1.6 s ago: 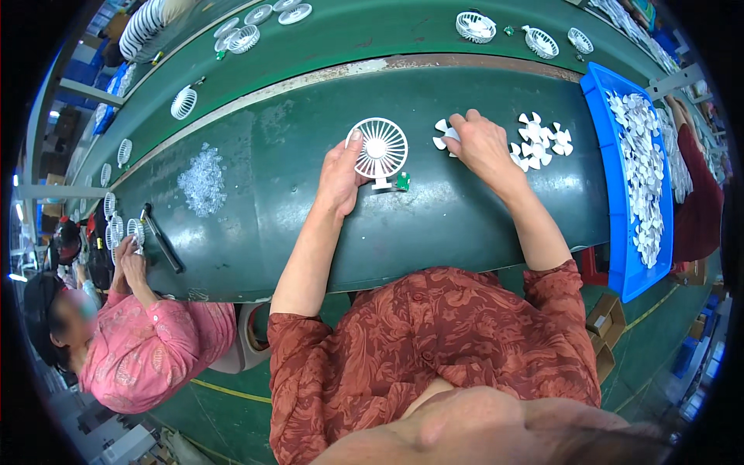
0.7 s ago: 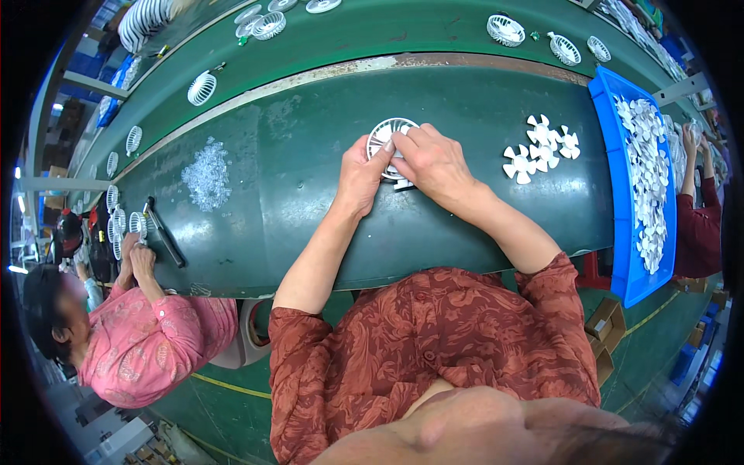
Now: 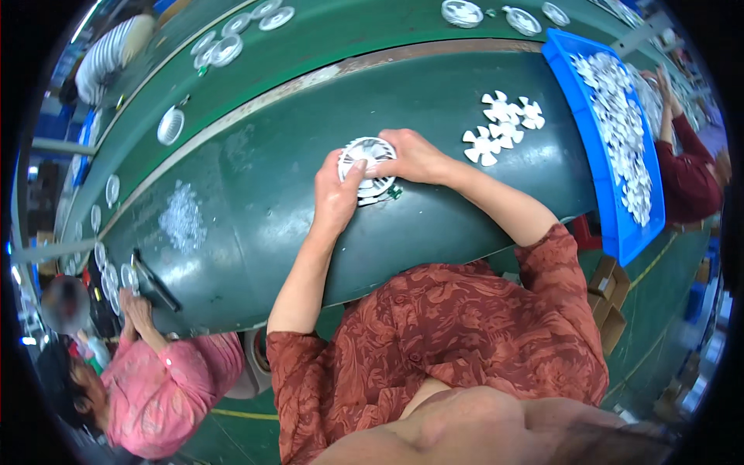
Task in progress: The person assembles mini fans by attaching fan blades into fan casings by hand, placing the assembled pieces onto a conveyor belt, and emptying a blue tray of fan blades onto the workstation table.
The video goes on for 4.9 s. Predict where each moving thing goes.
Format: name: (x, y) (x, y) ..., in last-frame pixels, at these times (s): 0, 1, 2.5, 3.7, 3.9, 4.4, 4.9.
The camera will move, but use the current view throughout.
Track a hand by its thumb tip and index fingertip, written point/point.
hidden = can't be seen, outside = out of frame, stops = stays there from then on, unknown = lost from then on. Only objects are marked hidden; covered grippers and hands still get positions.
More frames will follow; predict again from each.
white round fan casing: (367, 166) (521, 22) stops
white round fan casing: (171, 126) (171, 126) (368, 172) outside stops
white round fan casing: (226, 50) (226, 50) (226, 50) (226, 50) (226, 50) (345, 52) (343, 155)
white fan blade: (367, 163) (521, 20) stops
white fan blade: (481, 145) (422, 159) (368, 168) outside stops
white fan blade: (507, 133) (507, 133) (507, 133) (507, 133) (507, 133) (507, 133) (483, 139)
left hand: (359, 163)/(352, 153) (343, 149)/(334, 138) (335, 150)/(361, 146) (323, 84)/(310, 75) (317, 38)/(305, 20) (341, 86)/(334, 77) (322, 145)/(315, 133)
right hand: (370, 170)/(384, 153) (426, 156)/(419, 148) (380, 179)/(379, 159) (400, 112)/(401, 104) (394, 144)/(393, 135) (393, 142)/(390, 135) (468, 131)/(471, 104)

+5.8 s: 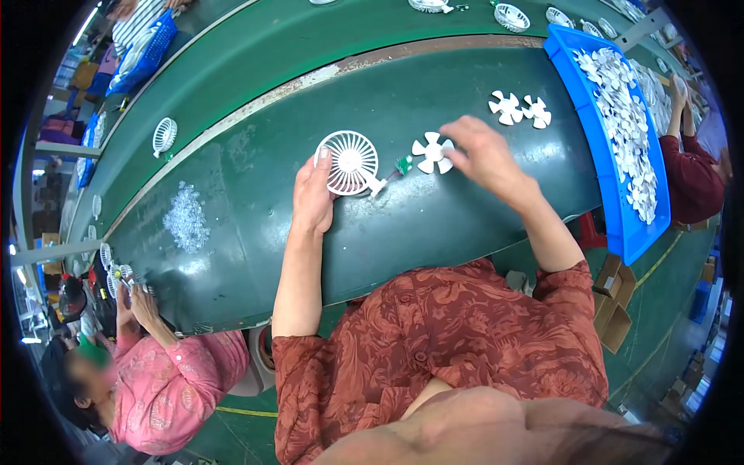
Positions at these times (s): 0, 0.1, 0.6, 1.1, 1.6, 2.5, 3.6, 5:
white round fan casing: (348, 163) (351, 166) (369, 164) (370, 165) (372, 161) outside stops
white round fan casing: (164, 135) (164, 135) (164, 135) (164, 135) (164, 135) (164, 135) (333, 137) (361, 184)
white fan blade: (432, 152) (429, 152) (410, 140) (364, 158) (372, 158) outside stops
white fan blade: (506, 107) (506, 107) (506, 107) (506, 107) (506, 107) (445, 129) (434, 141) (366, 175)
left hand: (325, 150)/(340, 148) (328, 150)/(345, 149) (338, 151)/(361, 151) (360, 163)/(357, 153) (356, 165)/(347, 146) (346, 152)/(341, 140) (346, 160)/(333, 144) (374, 172)/(369, 160)
right hand: (450, 150)/(445, 131) (438, 163)/(434, 143) (412, 155)/(413, 131) (377, 167)/(371, 138) (384, 154)/(396, 143) (447, 111)/(444, 97) (439, 156)/(438, 135) (387, 181)/(389, 151)

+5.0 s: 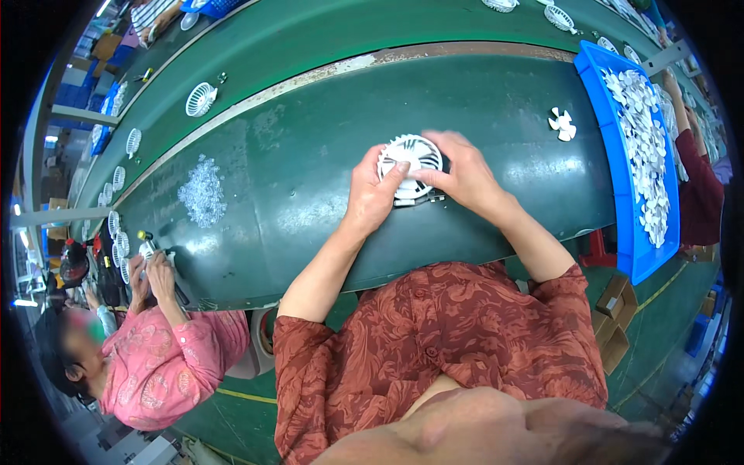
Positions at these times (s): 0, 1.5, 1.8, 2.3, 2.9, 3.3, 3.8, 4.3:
white round fan casing: (409, 166) (463, 34) stops
white fan blade: (408, 160) (465, 33) stops
white fan blade: (561, 123) (509, 139) (480, 157) (473, 156) (475, 159) (483, 163) (500, 170) (500, 170)
blue plastic tray: (634, 153) (634, 153) (634, 153) (634, 153) (634, 153) (634, 153) (620, 156) (615, 156)
left hand: (405, 163)/(400, 152) (423, 119)/(420, 111) (428, 121)/(427, 112) (417, 119)/(418, 113) (430, 132)/(431, 127) (427, 134)/(429, 127) (411, 140)/(413, 135) (415, 132)/(414, 129)
right hand: (418, 173)/(422, 145) (506, 151)/(505, 132) (480, 176)/(475, 156) (467, 176)/(464, 155) (470, 179)/(468, 158) (473, 185)/(476, 163) (651, 246)/(664, 256) (636, 257)/(637, 249)

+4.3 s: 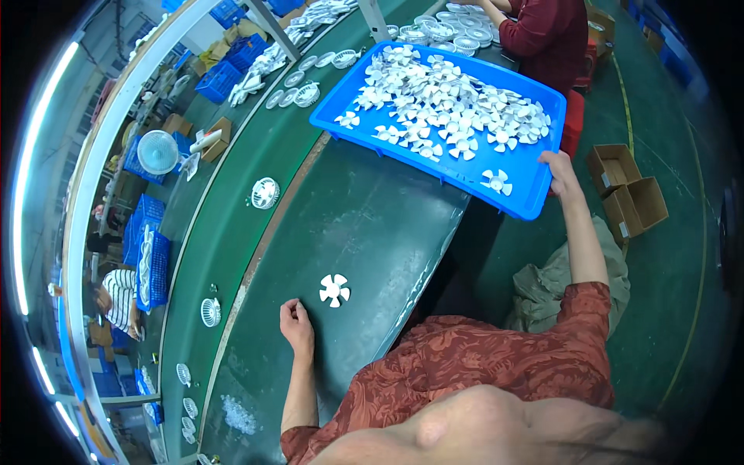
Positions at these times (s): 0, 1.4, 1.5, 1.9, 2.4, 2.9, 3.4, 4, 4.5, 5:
blue plastic tray: (448, 120) (294, 172) (276, 188) (244, 206) (238, 205) (219, 198) (304, 166) (453, 115) stops
left hand: (297, 303)/(297, 301) (204, 273)/(204, 266) (193, 296)/(195, 284) (184, 340)/(188, 319) (181, 332)/(180, 322) (156, 333)/(154, 319) (157, 281)/(164, 266) (314, 223)/(316, 220) (252, 277)/(258, 274) (228, 279)/(232, 278)
right hand: (541, 157)/(537, 148) (421, 103)/(427, 95) (387, 104)/(394, 96) (332, 117)/(340, 111) (318, 113)/(326, 106) (301, 95)/(308, 88) (494, 123)/(498, 92) (561, 147)/(555, 140) (549, 136)/(547, 134) (521, 123)/(521, 109)

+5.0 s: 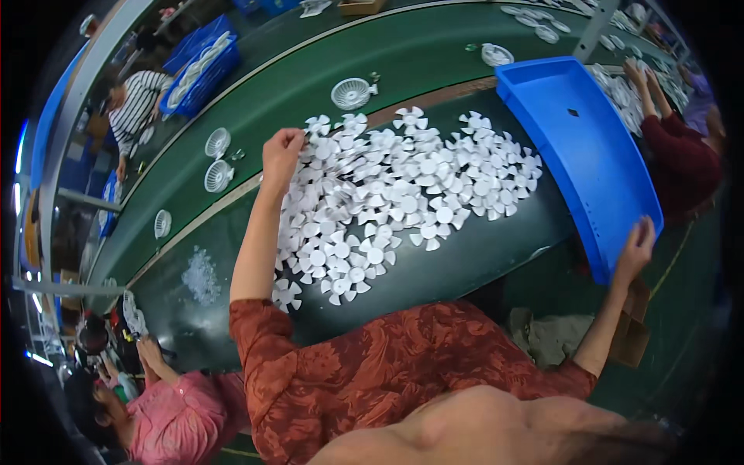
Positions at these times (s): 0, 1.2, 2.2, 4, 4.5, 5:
white round fan casing: (350, 93) (350, 93) (350, 93) (350, 93) (415, 23) (314, 67)
white round fan casing: (217, 142) (217, 142) (217, 142) (217, 142) (217, 142) (235, 62)
left hand: (302, 134)/(304, 136) (262, 236)/(257, 226) (269, 313)/(252, 306) (252, 302)/(248, 294) (291, 145)/(280, 125) (299, 122)/(300, 113)
right hand: (633, 226)/(640, 217) (506, 174)/(506, 167) (503, 188)/(503, 178) (468, 126)/(465, 107) (452, 87)/(449, 82) (412, 164)/(411, 153)

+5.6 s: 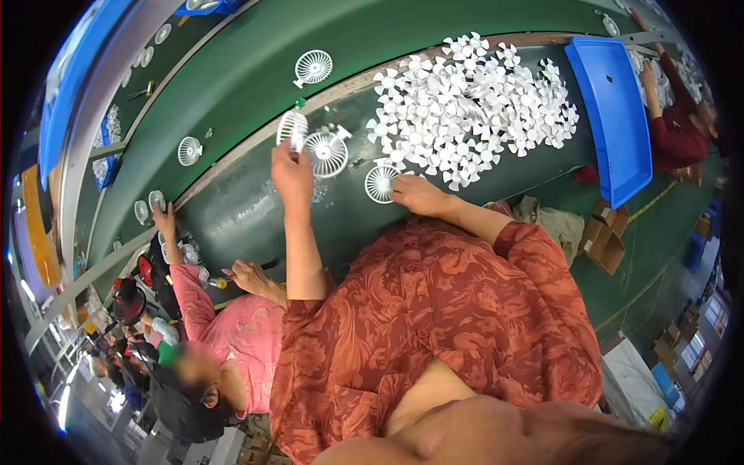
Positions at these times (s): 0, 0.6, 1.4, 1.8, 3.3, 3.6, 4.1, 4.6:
white round fan casing: (382, 183) (363, 139) stops
white round fan casing: (292, 130) (360, 184) (352, 176) stops
white round fan casing: (324, 153) (376, 218) stops
white round fan casing: (313, 66) (313, 66) (313, 66) (313, 66) (386, 84) (391, 84) (403, 98) (406, 123)
white fan blade: hidden hidden hidden hidden (464, 71) (437, 81) (395, 121) (404, 141)
left hand: (305, 150)/(293, 140) (362, 206)/(363, 192) (393, 97)/(373, 77) (425, 123)/(414, 105) (358, 103)/(361, 107) (365, 103)/(371, 104) (392, 125)/(391, 125) (398, 138)/(394, 137)
right hand: (401, 202)/(398, 199) (383, 156)/(373, 149) (450, 59)/(449, 39) (464, 71)/(457, 58) (454, 89)/(457, 82) (438, 92)/(440, 76) (407, 134)/(404, 114) (408, 142)/(415, 138)

